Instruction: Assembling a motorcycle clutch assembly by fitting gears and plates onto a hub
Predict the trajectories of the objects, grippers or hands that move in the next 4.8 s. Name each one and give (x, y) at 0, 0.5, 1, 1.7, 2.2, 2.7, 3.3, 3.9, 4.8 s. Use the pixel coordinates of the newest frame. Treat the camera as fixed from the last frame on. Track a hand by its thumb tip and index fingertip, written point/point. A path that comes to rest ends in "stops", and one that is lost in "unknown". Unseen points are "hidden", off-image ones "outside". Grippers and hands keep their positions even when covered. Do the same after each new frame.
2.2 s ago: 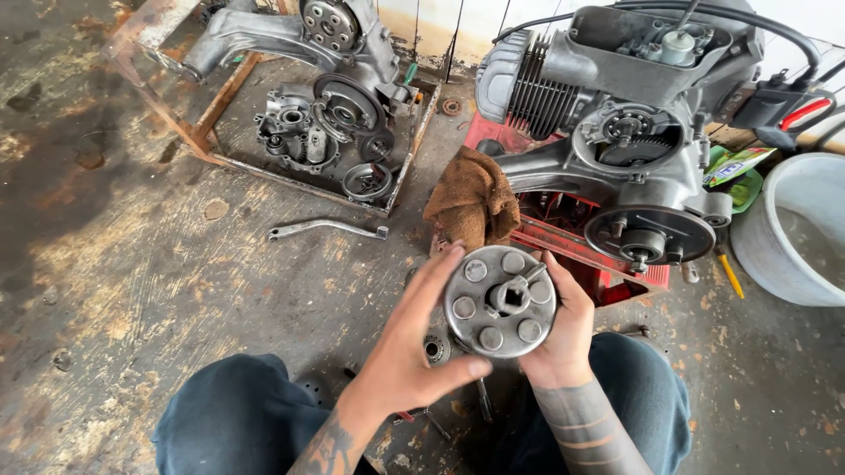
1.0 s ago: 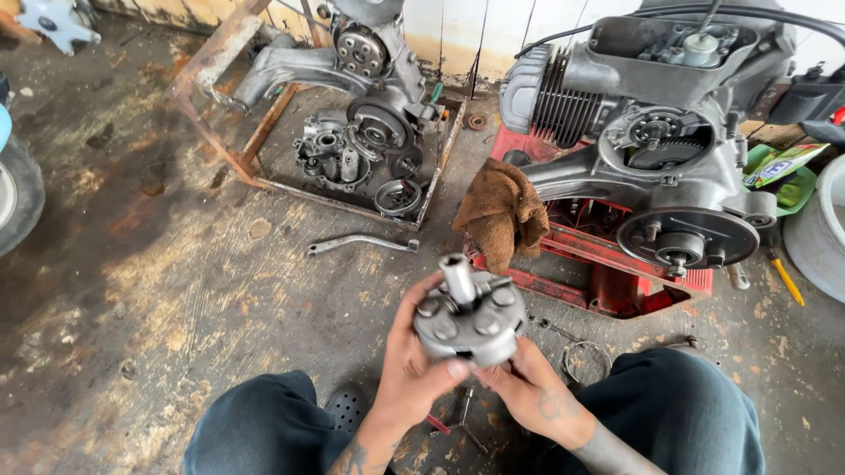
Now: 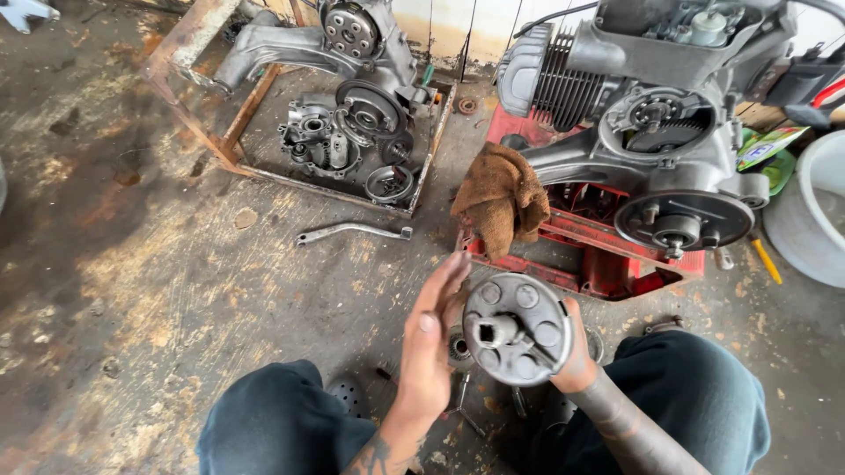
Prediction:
round metal clutch basket with centre shaft: (516, 329) (598, 309) (585, 319) (588, 318) (485, 332) (484, 338) (483, 371) (586, 339) (545, 323)
left hand: (433, 316)/(464, 258) (459, 315)/(485, 276) (499, 339)/(506, 300) (499, 350)/(500, 294) (460, 316)/(468, 295) (469, 317)/(468, 294) (487, 346)/(516, 322) (456, 323)/(487, 277) (494, 353)/(510, 293)
right hand: (506, 349)/(516, 332) (539, 334)/(546, 333) (542, 353)/(563, 358) (536, 350)/(547, 321) (504, 320)/(502, 300) (499, 362)/(505, 343) (482, 439)/(475, 418) (514, 353)/(509, 325) (546, 326)/(551, 287)

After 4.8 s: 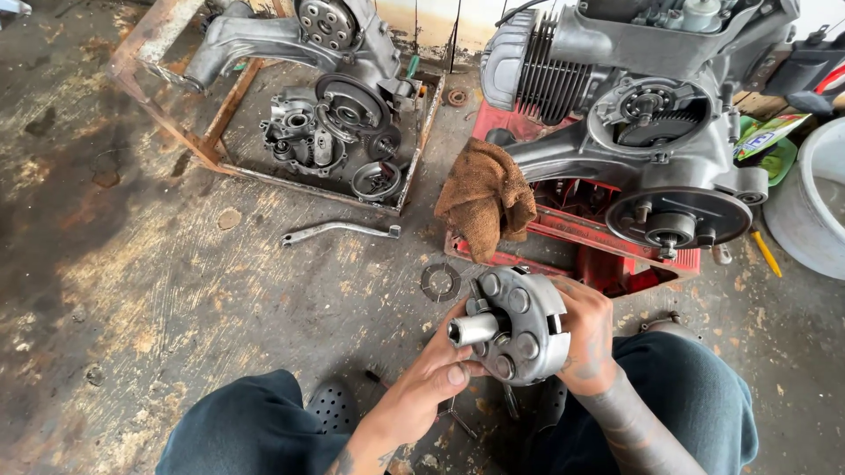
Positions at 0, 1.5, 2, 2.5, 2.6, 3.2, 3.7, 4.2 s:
round metal clutch basket with centre shaft: (518, 326) (487, 307) (457, 321) (455, 316) (460, 316) (449, 384) (452, 354) (460, 324)
left hand: (458, 364)/(482, 295) (450, 300)/(465, 268) (426, 304)/(439, 277) (442, 303)/(443, 269) (433, 293)/(448, 276) (450, 357)/(469, 326) (453, 316)/(473, 308) (446, 292)/(460, 271)
right hand: (521, 328)/(526, 287) (511, 316)/(511, 289) (483, 340)/(488, 321) (481, 337)/(481, 316) (481, 318)/(482, 295) (460, 425)/(440, 379) (455, 403)/(447, 366) (481, 331)/(485, 319)

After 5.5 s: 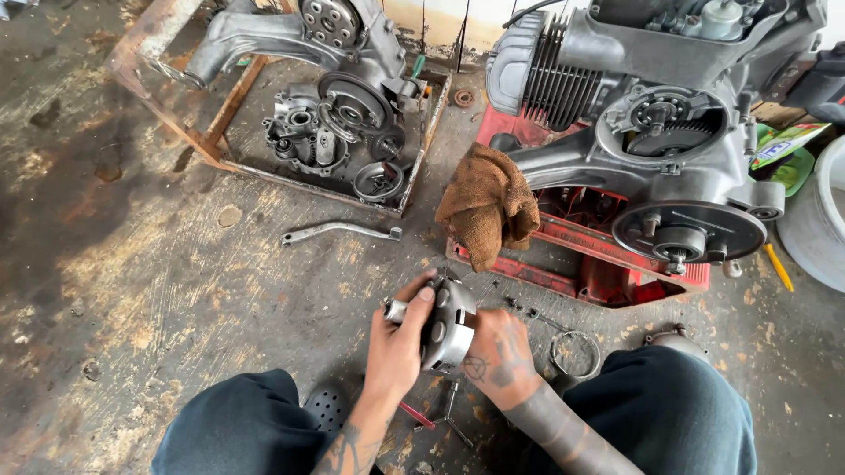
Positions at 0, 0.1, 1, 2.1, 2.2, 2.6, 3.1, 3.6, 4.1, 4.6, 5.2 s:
round metal clutch basket with centre shaft: (446, 325) (448, 337) (442, 373) (443, 334) (442, 336) (433, 398) (449, 349) (433, 400) (394, 344) (385, 355) (336, 363)
left hand: (431, 298)/(440, 275) (445, 311)/(452, 288) (468, 332)/(477, 324) (429, 305)/(430, 286) (427, 309)/(435, 285) (452, 360)/(468, 353) (434, 322)/(438, 296) (432, 367)/(469, 369) (363, 319)/(411, 306) (378, 315)/(424, 302) (318, 332)/(377, 301)
right hand: (463, 349)/(468, 338) (450, 375)/(455, 365) (425, 409)/(439, 413) (450, 349)/(465, 341) (452, 353)/(466, 348) (410, 440)/(440, 459) (455, 374)/(468, 359) (422, 446)/(422, 443) (472, 335)/(463, 305) (499, 357)/(494, 310) (499, 361)/(497, 315)

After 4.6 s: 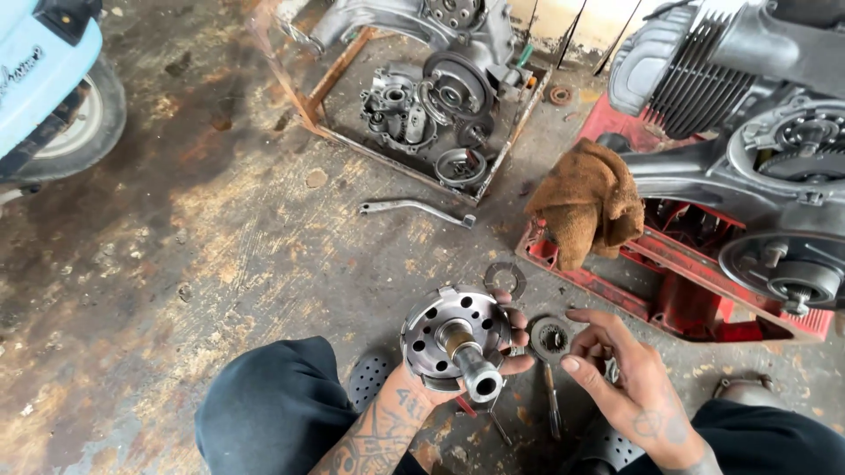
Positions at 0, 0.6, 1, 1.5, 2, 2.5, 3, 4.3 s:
round metal clutch basket with centre shaft: (456, 338) (413, 335) (446, 295) (391, 299) (405, 345) (357, 355) (338, 351) (453, 301)
clutch hub plate with helical gear: (499, 350) (499, 350) (499, 350) (499, 350) (499, 350) (499, 350) (499, 350) (534, 319)
left hand: (454, 299)/(501, 295) (400, 302)/(459, 284) (410, 261)/(462, 252) (370, 279)/(396, 279) (377, 313)/(421, 306) (336, 339)/(362, 319) (312, 336)/(342, 316) (431, 289)/(463, 239)
right hand: (567, 364)/(567, 316) (564, 369)/(569, 323) (555, 356)/(555, 340) (559, 349)/(564, 338) (586, 421)/(596, 414) (582, 424)/(589, 414) (512, 355)/(529, 333) (530, 341)/(542, 305)

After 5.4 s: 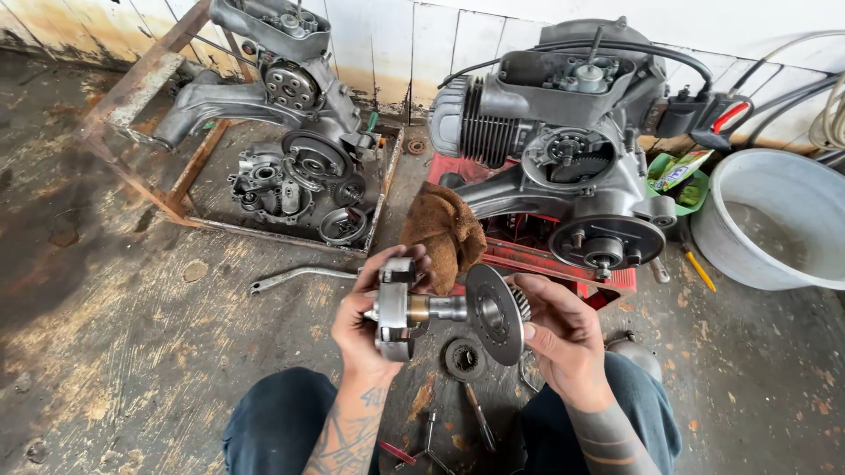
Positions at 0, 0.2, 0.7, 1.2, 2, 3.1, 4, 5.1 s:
round metal clutch basket with centre shaft: (397, 309) (405, 308) (413, 313) (417, 316) (431, 320) (422, 317) (426, 318) (434, 323)
clutch hub plate with helical gear: (499, 313) (488, 308) (450, 315) (459, 313) (460, 320) (444, 318) (452, 315) (465, 317)
left hand: (376, 299)/(403, 246) (380, 297)/(412, 245) (388, 309)/(414, 254) (393, 316)/(416, 258) (406, 313)/(426, 265) (405, 305)/(427, 264) (406, 309)/(427, 262) (408, 315)/(431, 263)
right hand: (522, 335)/(524, 281) (500, 337)/(506, 287) (465, 338)/(464, 296) (464, 326)/(456, 293) (449, 329)/(448, 300) (436, 336)/(441, 287) (449, 329)/(444, 308) (456, 335)/(460, 306)

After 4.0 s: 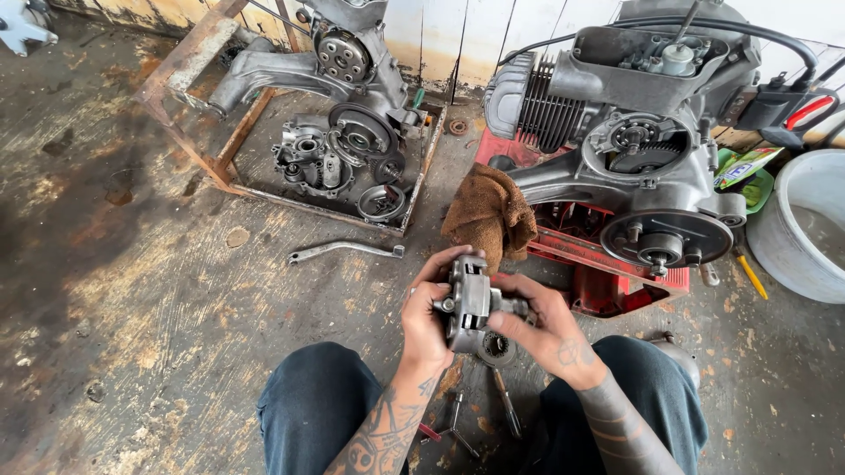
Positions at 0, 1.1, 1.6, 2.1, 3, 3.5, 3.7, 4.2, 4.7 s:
round metal clutch basket with centre shaft: (467, 303) (476, 309) (480, 317) (461, 304) (458, 305) (459, 304) (458, 305) (466, 310) (472, 313)
clutch hub plate with helical gear: (495, 302) (509, 305) (509, 317) (485, 306) (481, 310) (482, 308) (481, 308) (491, 316) (504, 310)
left hand: (448, 293)/(471, 246) (452, 299)/(477, 248) (457, 309)/(487, 257) (443, 294)/(471, 245) (439, 291)/(465, 248) (442, 292)/(468, 249) (440, 292)/(466, 249) (446, 299)/(476, 254) (446, 305)/(476, 253)
right hand: (490, 316)/(485, 294) (498, 322)/(502, 293) (499, 301)/(492, 301) (471, 336)/(485, 292) (477, 330)/(484, 293) (487, 292)/(492, 333) (472, 328)/(482, 290) (497, 285)/(492, 348) (491, 318)/(481, 303)

